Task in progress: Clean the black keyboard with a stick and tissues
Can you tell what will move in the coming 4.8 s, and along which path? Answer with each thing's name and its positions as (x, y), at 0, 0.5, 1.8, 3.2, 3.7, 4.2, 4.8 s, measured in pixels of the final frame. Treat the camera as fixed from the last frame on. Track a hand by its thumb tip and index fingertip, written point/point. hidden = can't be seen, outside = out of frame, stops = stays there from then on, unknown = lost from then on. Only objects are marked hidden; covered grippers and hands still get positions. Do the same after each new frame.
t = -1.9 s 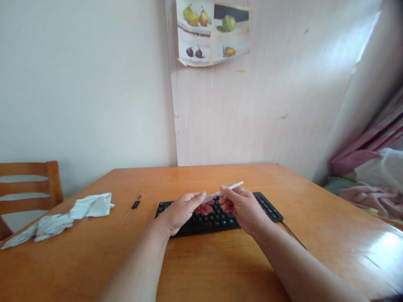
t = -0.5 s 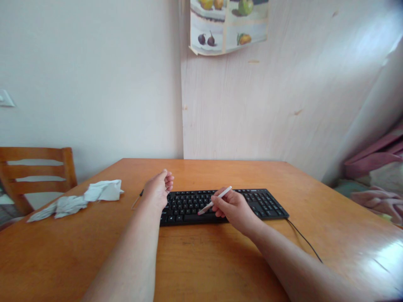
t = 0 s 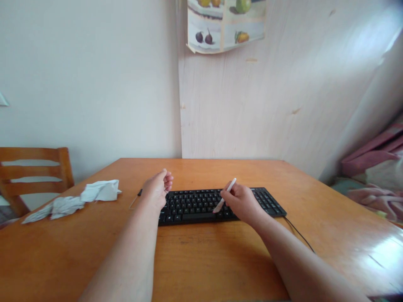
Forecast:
small white cleaning brush: (225, 196) (239, 190) (230, 184) (208, 183) (174, 185) (182, 181) (182, 185)
left hand: (167, 170)/(169, 174) (177, 170)/(177, 176) (170, 165)/(169, 177) (150, 176)/(152, 184) (157, 178)/(159, 188) (159, 179)/(161, 189) (161, 179)/(162, 189)
right hand: (224, 193)/(227, 200) (237, 185)/(241, 192) (230, 178)/(230, 182) (203, 182)/(208, 182) (171, 185)/(173, 187) (181, 183)/(180, 184) (181, 183)/(181, 184)

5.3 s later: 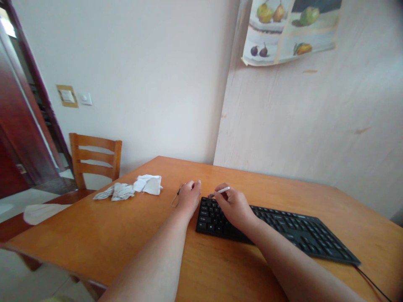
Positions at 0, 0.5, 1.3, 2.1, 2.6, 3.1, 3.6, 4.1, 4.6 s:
small white cleaning brush: (219, 193) (216, 198) (217, 206) (215, 205) (217, 202) (221, 193) (220, 197) (219, 203) (220, 207)
right hand: (216, 193)/(215, 197) (214, 200)/(216, 206) (217, 207)/(218, 215) (213, 203)/(214, 211) (216, 200)/(218, 207) (219, 193)/(218, 198) (218, 199)/(218, 206) (219, 204)/(219, 211) (219, 206)/(222, 219)

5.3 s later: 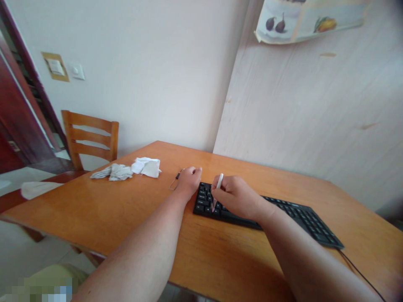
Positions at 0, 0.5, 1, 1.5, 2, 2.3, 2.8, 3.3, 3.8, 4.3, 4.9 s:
small white cleaning brush: (217, 192) (226, 175) (223, 179) (223, 184) (223, 190) (223, 192) (223, 202) (222, 194) (234, 168) (239, 165) (230, 173)
left hand: (200, 169)/(200, 178) (200, 169)/(199, 179) (200, 168)/(199, 179) (201, 169)/(199, 179) (201, 169)/(199, 179) (201, 169)/(199, 179) (201, 169)/(199, 178) (203, 167)/(202, 177) (221, 167)/(224, 181) (221, 171)/(216, 185) (207, 163)/(205, 171)
right hand: (216, 192)/(218, 200) (225, 175)/(224, 182) (221, 181)/(221, 188) (221, 187)/(225, 196) (221, 191)/(228, 201) (222, 191)/(229, 203) (221, 199)/(227, 207) (220, 192)/(222, 199) (234, 163)/(232, 166) (245, 160)/(242, 163) (228, 175)/(227, 180)

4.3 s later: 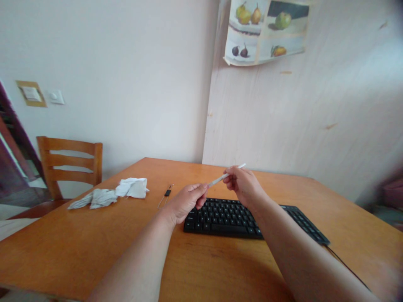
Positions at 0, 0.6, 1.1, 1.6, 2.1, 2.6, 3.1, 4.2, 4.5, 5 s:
small white cleaning brush: (224, 176) (218, 184) (216, 191) (216, 196) (218, 203) (219, 207) (220, 186) (220, 187) (220, 189) (222, 197)
left hand: (207, 184)/(204, 199) (194, 177)/(193, 185) (195, 178)/(193, 186) (195, 178)/(194, 187) (196, 179)/(194, 188) (197, 179)/(196, 188) (208, 182)/(214, 199) (198, 179)/(197, 188) stops
right hand: (228, 170)/(227, 173) (216, 187)/(216, 192) (215, 196)/(215, 201) (217, 201)/(216, 206) (221, 209)/(223, 216) (223, 211)/(226, 220) (216, 184)/(218, 186) (220, 190)/(220, 192) (221, 194)/(221, 198) (224, 201)/(223, 204)

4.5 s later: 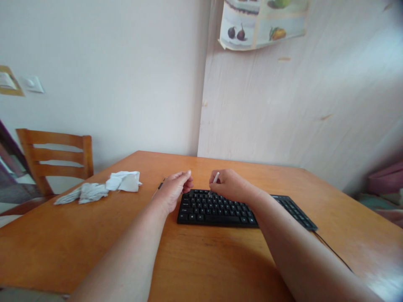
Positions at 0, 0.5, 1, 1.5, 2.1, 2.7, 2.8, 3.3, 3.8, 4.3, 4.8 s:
small white cleaning brush: (214, 181) (216, 189) (217, 195) (218, 198) (217, 175) (227, 167) (222, 172) (217, 179) (218, 186) (221, 191) (224, 195)
left hand: (192, 172)/(191, 180) (193, 172)/(192, 181) (194, 173)/(192, 181) (195, 173)/(193, 182) (208, 182)/(211, 196) (192, 169)/(191, 181) (190, 168)/(188, 180) (190, 168)/(187, 181) stops
right hand: (215, 186)/(214, 190) (218, 193)/(216, 196) (221, 199)/(222, 203) (222, 202)/(224, 209) (212, 174)/(214, 176) (225, 167)/(226, 169) (222, 173)/(222, 176) (217, 182)/(218, 185) (220, 191)/(219, 193) (224, 196)/(222, 198) (228, 199)/(226, 203)

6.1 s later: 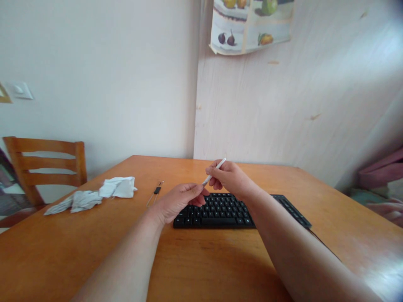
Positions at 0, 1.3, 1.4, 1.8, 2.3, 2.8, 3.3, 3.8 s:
small white cleaning brush: (212, 174) (218, 182) (218, 184) (221, 188) (228, 196) (234, 200) (237, 197) (228, 186)
left hand: (203, 186)/(208, 195) (190, 176)/(187, 188) (190, 176)/(188, 188) (190, 175)/(188, 187) (191, 176)/(188, 188) (192, 176)/(190, 189) (196, 179)/(194, 192) (211, 193)/(209, 212)
right hand: (205, 169)/(209, 175) (217, 186)/(219, 191) (219, 188)/(220, 193) (223, 192)/(223, 197) (227, 199)/(229, 204) (233, 202)/(239, 211) (233, 195)/(236, 201) (226, 182)/(226, 188)

